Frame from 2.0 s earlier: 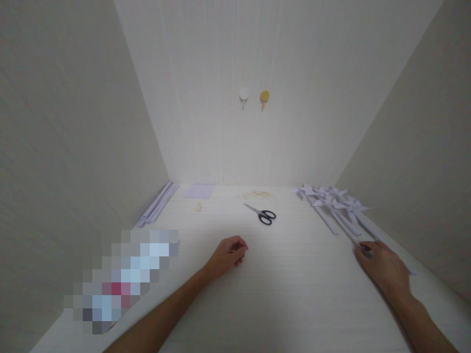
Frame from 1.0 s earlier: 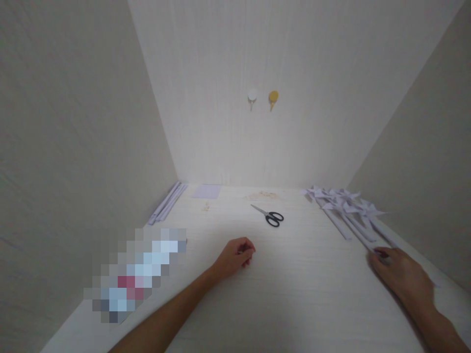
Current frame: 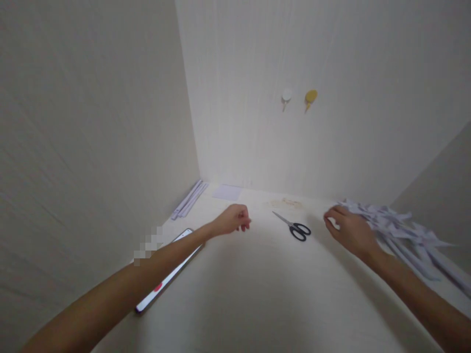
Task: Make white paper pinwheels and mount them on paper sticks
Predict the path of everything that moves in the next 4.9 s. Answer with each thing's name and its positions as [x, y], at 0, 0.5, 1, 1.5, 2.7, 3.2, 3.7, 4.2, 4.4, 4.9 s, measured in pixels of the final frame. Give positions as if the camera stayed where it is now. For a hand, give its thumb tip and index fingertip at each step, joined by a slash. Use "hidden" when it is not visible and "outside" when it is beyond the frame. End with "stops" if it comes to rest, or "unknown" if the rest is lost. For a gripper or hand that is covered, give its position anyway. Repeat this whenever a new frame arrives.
white square paper sheet: [227, 192] [227, 192] [227, 192] [232, 189] [232, 188] [233, 186] stops
left hand: [250, 221]/[246, 223] [230, 184]/[229, 185] [231, 197]/[231, 198] [228, 197]/[232, 195] [229, 198]/[232, 192] [229, 197]/[231, 192] [229, 195]/[231, 193] stops
right hand: [325, 218]/[323, 220] [245, 202]/[245, 202] [234, 199]/[235, 196] [238, 198]/[236, 201] [236, 195]/[236, 198] [235, 195]/[236, 197] [236, 195]/[236, 197] stops

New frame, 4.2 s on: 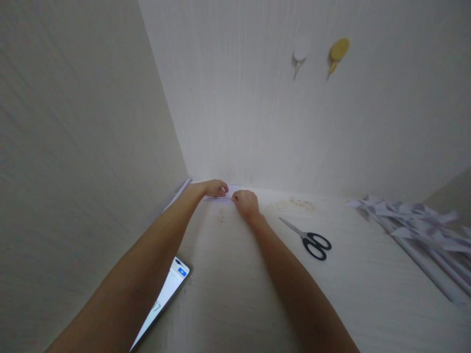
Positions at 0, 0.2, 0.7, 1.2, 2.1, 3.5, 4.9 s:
white square paper sheet: [230, 192] [230, 193] [231, 193] [237, 181] [291, 295] [300, 311] [304, 304]
left hand: [223, 195]/[227, 194] [224, 195]/[228, 194] [225, 197]/[226, 199] [232, 177]/[230, 180] [294, 338]/[294, 307] outside/[291, 328] outside/[286, 319]
right hand: [234, 197]/[233, 200] [234, 197]/[233, 199] [234, 196]/[235, 196] [251, 206]/[249, 202] [295, 280]/[298, 288] [306, 276]/[305, 278] [310, 268]/[319, 281]

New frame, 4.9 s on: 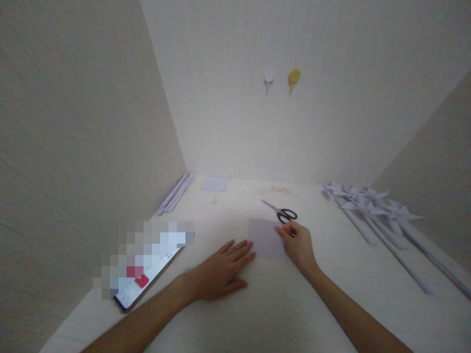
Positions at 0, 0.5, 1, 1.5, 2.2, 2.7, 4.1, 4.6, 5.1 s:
white square paper sheet: [266, 239] [256, 236] [252, 234] [248, 237] stops
right hand: [277, 227]/[283, 235] [271, 234]/[264, 228] [271, 240]/[256, 231] [269, 246]/[251, 239] [264, 254]/[251, 246] stops

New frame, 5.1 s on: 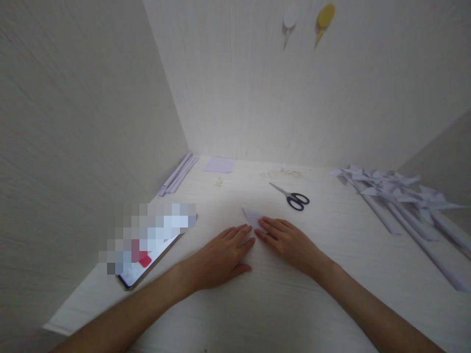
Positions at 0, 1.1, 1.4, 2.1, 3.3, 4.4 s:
white square paper sheet: [254, 222] [256, 219] [248, 218] [250, 225] [262, 223] [265, 225]
left hand: [249, 268]/[256, 241] [256, 259]/[260, 243] [253, 255]/[259, 248] [250, 251]/[257, 245] [249, 249]/[260, 242] [264, 236]/[263, 214]
right hand: [268, 241]/[257, 232] [265, 240]/[257, 225] [249, 246]/[247, 219] [246, 233]/[241, 212] [285, 250]/[279, 229] [280, 255]/[271, 229]

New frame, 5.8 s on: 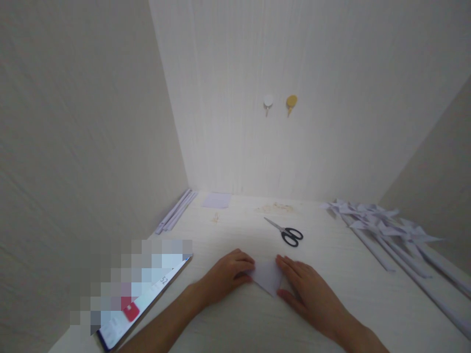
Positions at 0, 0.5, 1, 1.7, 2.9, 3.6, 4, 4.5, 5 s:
white square paper sheet: [267, 275] [268, 274] [259, 256] [266, 279] [283, 278] [281, 277] [268, 273] [271, 269] [271, 270]
left hand: [254, 279]/[259, 272] [248, 266]/[253, 268] [248, 271]/[262, 254] [257, 278]/[260, 278] [283, 346]/[288, 290] [285, 348]/[288, 291] [285, 344]/[287, 287] [269, 338]/[279, 290] [262, 330]/[277, 296]
right hand: [282, 291]/[276, 262] [285, 288]/[279, 257] [285, 296]/[263, 282] [281, 301]/[274, 300] [289, 270]/[291, 253] [290, 271]/[282, 252] [286, 292]/[267, 270] [290, 288]/[270, 267] [294, 296]/[269, 275]

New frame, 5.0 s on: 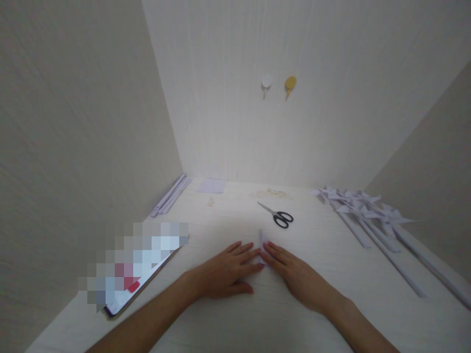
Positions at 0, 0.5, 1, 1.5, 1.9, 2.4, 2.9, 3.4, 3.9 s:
left hand: [252, 295]/[267, 268] [251, 285]/[258, 271] [252, 285]/[259, 271] stops
right hand: [281, 268]/[260, 251] [273, 288]/[261, 258] [271, 296]/[257, 261] [270, 293]/[255, 262] [271, 292]/[256, 261] [270, 290]/[256, 261] [270, 291]/[256, 261] [270, 292]/[255, 263] [270, 295]/[256, 262]

